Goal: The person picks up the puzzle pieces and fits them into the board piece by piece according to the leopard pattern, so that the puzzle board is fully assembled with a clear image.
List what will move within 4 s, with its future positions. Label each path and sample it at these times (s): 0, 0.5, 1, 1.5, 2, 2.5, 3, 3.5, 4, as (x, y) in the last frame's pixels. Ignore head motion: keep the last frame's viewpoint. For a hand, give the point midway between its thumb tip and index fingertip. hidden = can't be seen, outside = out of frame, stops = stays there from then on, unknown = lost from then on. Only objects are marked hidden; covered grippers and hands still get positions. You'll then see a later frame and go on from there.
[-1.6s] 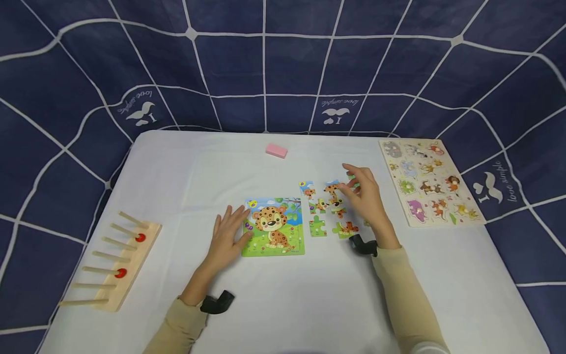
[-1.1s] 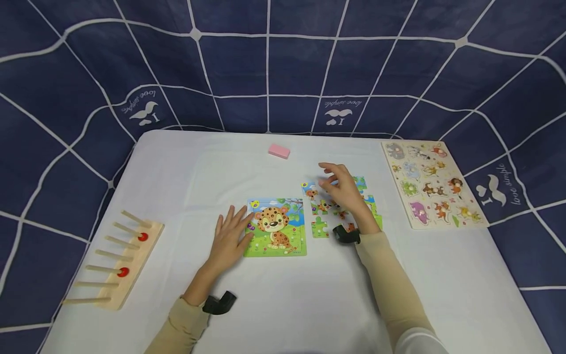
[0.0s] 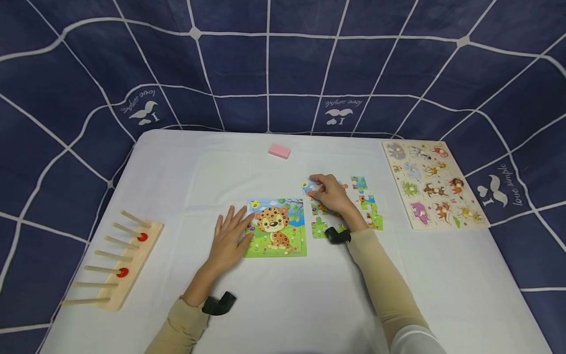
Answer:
puzzle piece with yellow bird and sky: (310, 189) (310, 189) (310, 189) (313, 184) (279, 198) (258, 208) stops
right hand: (308, 184) (307, 187) (309, 187) (311, 182) (276, 198) (256, 209) (254, 209) (254, 209) (290, 190)

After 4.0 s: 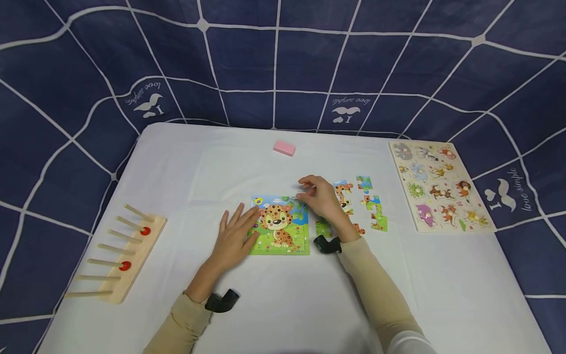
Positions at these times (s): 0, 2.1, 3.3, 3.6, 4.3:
puzzle piece with leopard forehead: (343, 188) (342, 188) (342, 185) (335, 184) (281, 206)
right hand: (295, 189) (345, 184) (349, 181) (342, 182) (285, 200)

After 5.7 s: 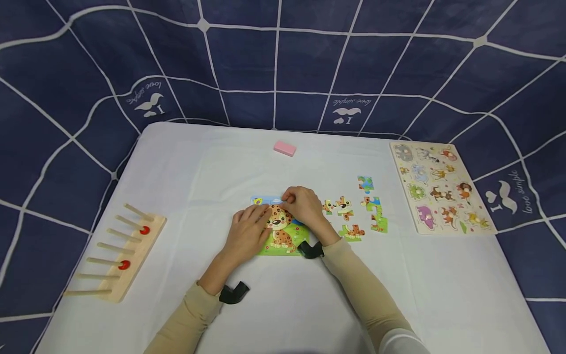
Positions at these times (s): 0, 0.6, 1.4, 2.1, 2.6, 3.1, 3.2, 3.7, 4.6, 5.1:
puzzle piece with leaves and sky: (365, 183) (365, 183) (365, 183) (366, 182) (365, 182) (366, 182) (366, 182) (367, 181) (329, 192) (295, 205)
right hand: (277, 204) (309, 192) (373, 173) (371, 177) (368, 179) (365, 183) (365, 183) (368, 182) (332, 190) (294, 204)

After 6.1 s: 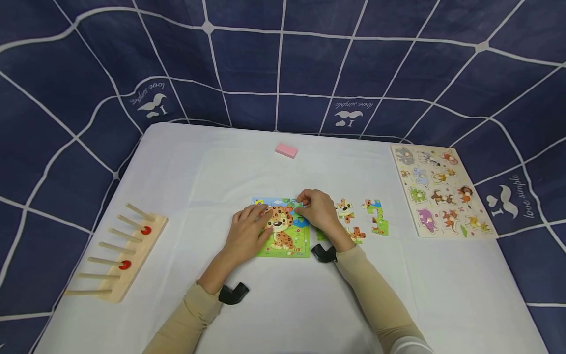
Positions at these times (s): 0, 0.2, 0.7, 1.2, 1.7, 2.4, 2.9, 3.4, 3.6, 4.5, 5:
puzzle piece with leopard cheek and flowers: (325, 209) (325, 209) (325, 209) (325, 209) (325, 209) (325, 209) (325, 208) (325, 208) (325, 208) (317, 203) (273, 216)
left hand: (268, 222) (264, 220) (253, 217) stops
right hand: (293, 208) (292, 209) (292, 210) (304, 206) (333, 200) (329, 204) (327, 206) (326, 208) (326, 210) (321, 201) (276, 215)

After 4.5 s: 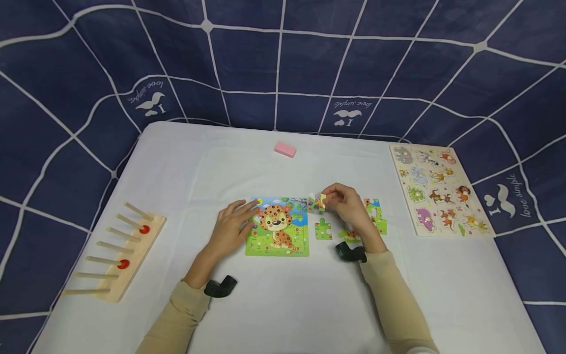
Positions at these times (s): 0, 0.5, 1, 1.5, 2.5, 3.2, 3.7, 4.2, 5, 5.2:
puzzle piece with leopard cheek and flowers: (316, 203) (272, 216) (263, 219) stops
right hand: (320, 200) (275, 214) (263, 221) (264, 222) (262, 219) (326, 203) (355, 200) (352, 203) (346, 208) (344, 210)

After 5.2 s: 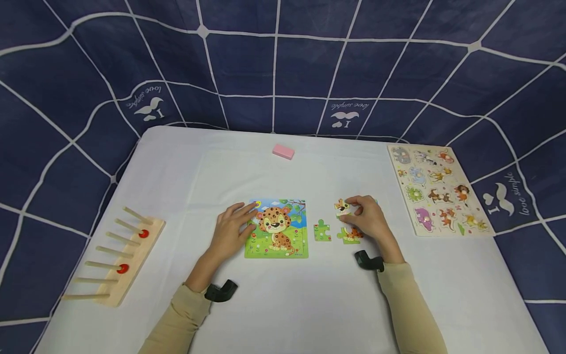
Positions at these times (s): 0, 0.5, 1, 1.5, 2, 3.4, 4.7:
puzzle piece with leopard nose: (342, 207) (344, 208) (348, 205) (317, 206) (280, 218) (277, 223) (278, 224)
left hand: (252, 219) (252, 219) (252, 220) (255, 225) (255, 228) (263, 230) (264, 230)
right hand: (343, 211) (344, 211) (351, 205) (318, 206) (281, 218) (275, 226) (365, 196)

